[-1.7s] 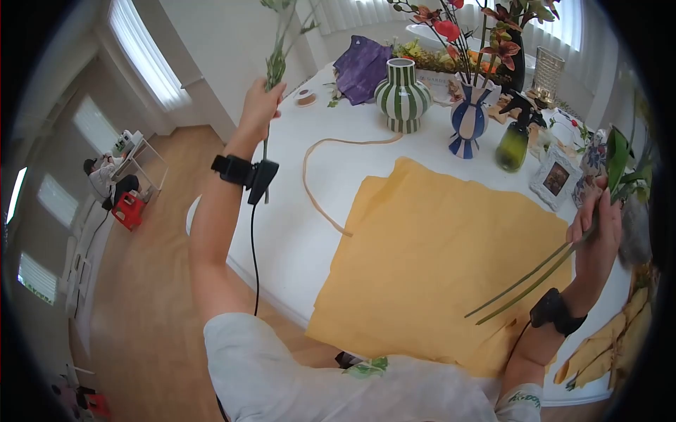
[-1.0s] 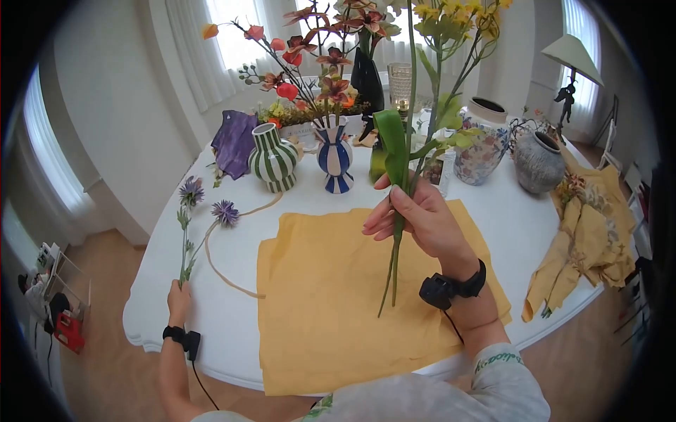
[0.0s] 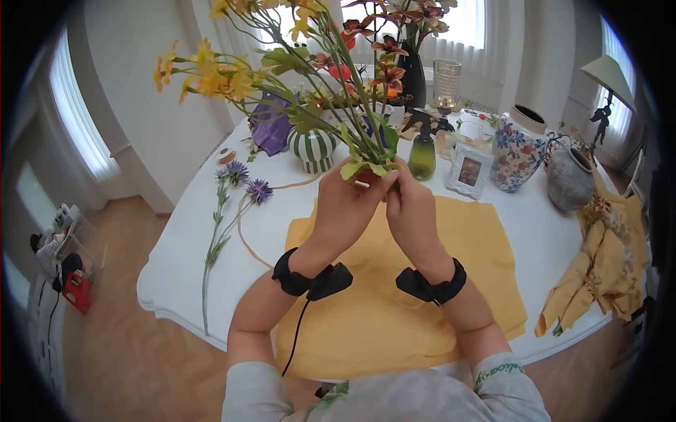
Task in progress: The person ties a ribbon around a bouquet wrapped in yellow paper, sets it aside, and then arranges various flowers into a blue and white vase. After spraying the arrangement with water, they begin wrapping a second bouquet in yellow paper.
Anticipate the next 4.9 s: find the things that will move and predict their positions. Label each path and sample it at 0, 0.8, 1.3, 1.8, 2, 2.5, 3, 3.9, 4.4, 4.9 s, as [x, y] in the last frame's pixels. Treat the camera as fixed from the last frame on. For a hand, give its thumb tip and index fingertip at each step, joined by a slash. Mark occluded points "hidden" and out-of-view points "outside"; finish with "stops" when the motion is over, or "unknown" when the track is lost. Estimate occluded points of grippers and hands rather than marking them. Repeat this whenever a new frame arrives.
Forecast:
white flower stem with broad green leaves: [382, 137] [375, 137] [428, 112] [269, 31] [271, 32] [278, 71] [297, 93] [302, 97] stops
yellow flower stem: [343, 132] [316, 146] [219, 141] [180, 169] [173, 171] [172, 169] [173, 168] [184, 163] [375, 135] [546, 67]
left hand: [389, 177]/[381, 163] [357, 168]/[360, 166] [267, 155]/[269, 153] [214, 170]/[216, 168] [207, 169]/[208, 167] [206, 168]/[208, 166] [206, 167]/[211, 166] [220, 162]/[223, 161] [364, 170]/[355, 138] [345, 161]/[344, 151]
right hand: [391, 185]/[386, 153] [388, 176]/[377, 172] [420, 133]/[409, 126] [279, 24]/[274, 15] [277, 35]/[276, 29] [286, 78]/[288, 75] [297, 97]/[302, 99] [311, 124]/[315, 118] [381, 191]/[380, 185] [472, 64]/[466, 61]

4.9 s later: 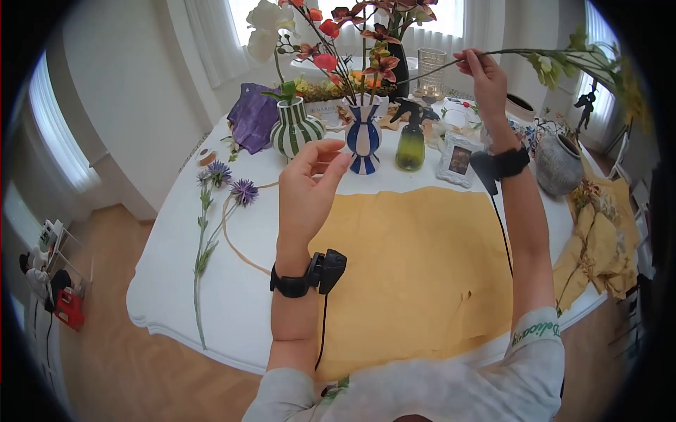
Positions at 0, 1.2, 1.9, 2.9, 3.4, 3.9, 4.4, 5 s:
yellow flower stem: [544, 58] [411, 46] [409, 41] [392, 42] [400, 40] [408, 46] [423, 47] [423, 47]
left hand: [343, 156]/[340, 146] [327, 149]/[327, 145] unknown
right hand: [469, 53]/[461, 50] [376, 86]/[377, 88] [376, 83]/[374, 77] [368, 81]/[369, 77] [371, 83]/[373, 80] [381, 89]/[382, 83] [517, 160]/[519, 159] [593, 275]/[595, 272]

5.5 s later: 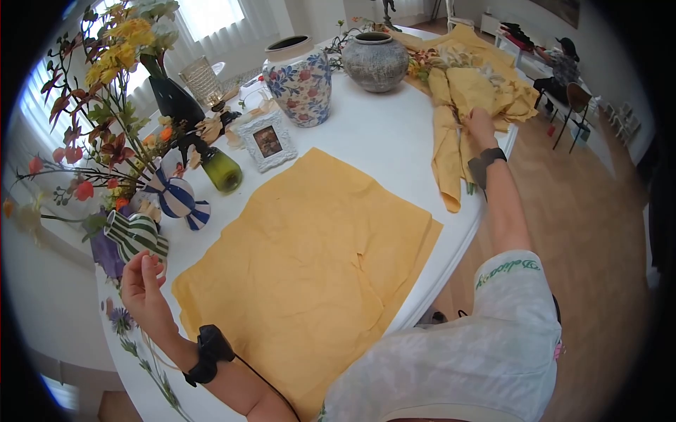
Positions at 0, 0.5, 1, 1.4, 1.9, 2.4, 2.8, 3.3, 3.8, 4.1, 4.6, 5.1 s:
tan ribbon: [465, 124] [465, 124] hidden hidden hidden [458, 102] [264, 293] [271, 314] [246, 309] [264, 121] [364, 117] [370, 130]
bouquet of white lilies: [472, 105] [462, 106] [472, 105] [468, 102] [483, 93] [467, 61] [289, 211] [282, 269] [281, 264] stops
yellow bouquet wrapping paper: [471, 108] [464, 108] [476, 105] [472, 102] [486, 94] [470, 63] [297, 217] [284, 272] stops
right hand: [471, 116]/[471, 117] [483, 97]/[486, 95] [484, 115]/[485, 120] [472, 116]/[470, 119] [488, 121]/[482, 97] [473, 94]/[455, 88] [306, 247]/[293, 229] [298, 297]/[289, 294] [276, 275]/[282, 284] [355, 39]/[346, 47] [404, 94]/[404, 98] [400, 104]/[405, 97]

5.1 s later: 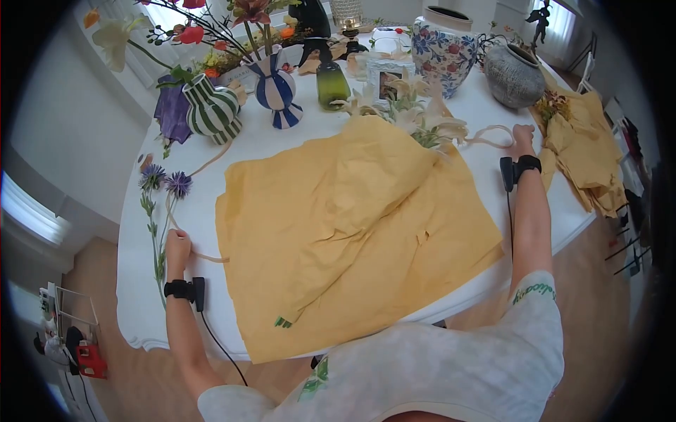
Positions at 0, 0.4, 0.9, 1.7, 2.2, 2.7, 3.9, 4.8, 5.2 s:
tan ribbon: [172, 219] [192, 184] [315, 166] [488, 160] stops
tan ribbon: [494, 132] [480, 123] stops
bouquet of white lilies: [372, 195] [372, 195] [372, 195] [365, 195] [383, 196] [400, 174] [371, 221] [404, 226] [400, 222]
yellow bouquet wrapping paper: [368, 200] [368, 200] [368, 200] [363, 200] [383, 195] [401, 174] [358, 223] [391, 222] [395, 217]
left hand: [185, 237]/[179, 233] [186, 164]/[188, 158] [446, 145]/[461, 133] [346, 248]/[324, 217] [337, 245]/[336, 217] [338, 242]/[328, 214] [278, 221]/[287, 196] [348, 231]/[336, 216] [362, 271]/[363, 241]
right hand: [516, 126]/[523, 124] [485, 138]/[485, 130] [435, 144]/[414, 120] [485, 126]/[491, 126] [402, 205]/[377, 205] [412, 176]/[382, 176] [394, 200]/[383, 164] [432, 249]/[422, 242] [428, 325]/[416, 313]

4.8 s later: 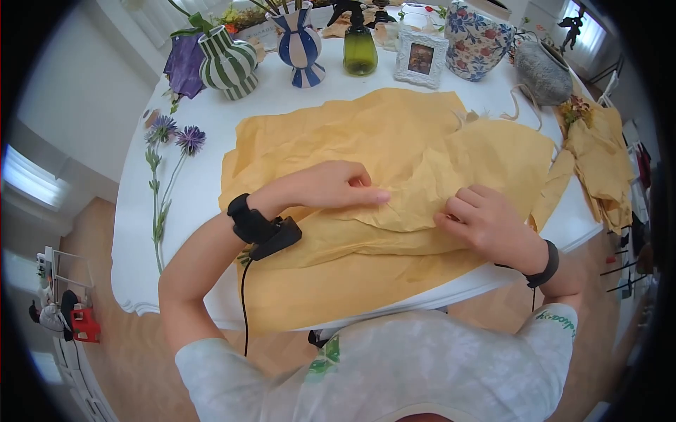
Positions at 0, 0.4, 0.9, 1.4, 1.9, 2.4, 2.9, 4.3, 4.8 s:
bouquet of white lilies: [433, 200] [425, 196] [412, 151] [377, 158] [415, 211] [423, 202] [401, 143] [345, 171] [345, 171]
yellow bouquet wrapping paper: [417, 195] [423, 190] [416, 152] [374, 164] [348, 212] [365, 206] [364, 187] [336, 214] [328, 211]
left hand: [372, 198]/[358, 182] [382, 243]/[383, 212] [339, 202]/[334, 167] [312, 202]/[310, 177] [352, 272]/[352, 232] [356, 262]/[355, 211] [423, 231]/[386, 169] [231, 182]/[209, 167] [239, 143]/[238, 140]
right hand: [460, 229]/[452, 219] [445, 309]/[434, 295] [413, 303]/[397, 271] [411, 297]/[405, 248] [435, 260]/[411, 239] [427, 256]/[407, 230] [489, 132]/[438, 115] [500, 122]/[500, 108] [388, 139]/[362, 105]

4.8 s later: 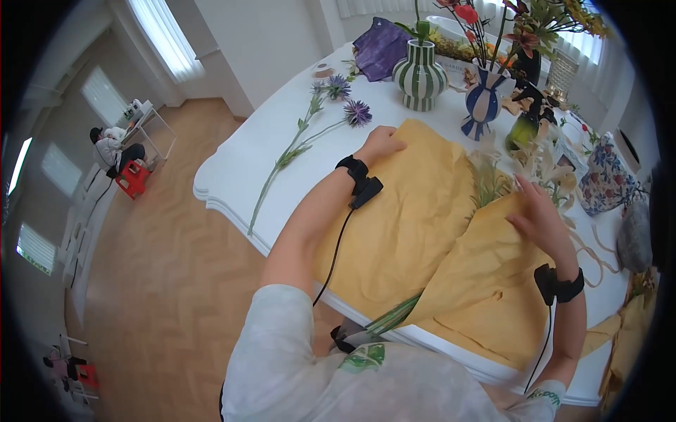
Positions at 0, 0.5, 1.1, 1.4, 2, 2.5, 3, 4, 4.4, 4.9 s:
bouquet of white lilies: [486, 200] [486, 200] [486, 200] [486, 200] [496, 233] [506, 219] [551, 222] [639, 160] [581, 118] [579, 115]
yellow bouquet wrapping paper: [444, 243] [442, 243] [450, 252] [458, 253] stops
left hand: [404, 145]/[403, 142] [388, 141]/[379, 139] [384, 144]/[377, 141] [406, 149]/[393, 128] [426, 288]/[424, 261] [420, 268]/[410, 257] [433, 294]/[426, 280] [534, 231]/[524, 216] [513, 223]/[509, 213] [504, 207]/[504, 184]
right hand: [519, 219]/[517, 182] [544, 249]/[546, 223] [538, 339]/[535, 333] [538, 325]/[536, 310] unknown

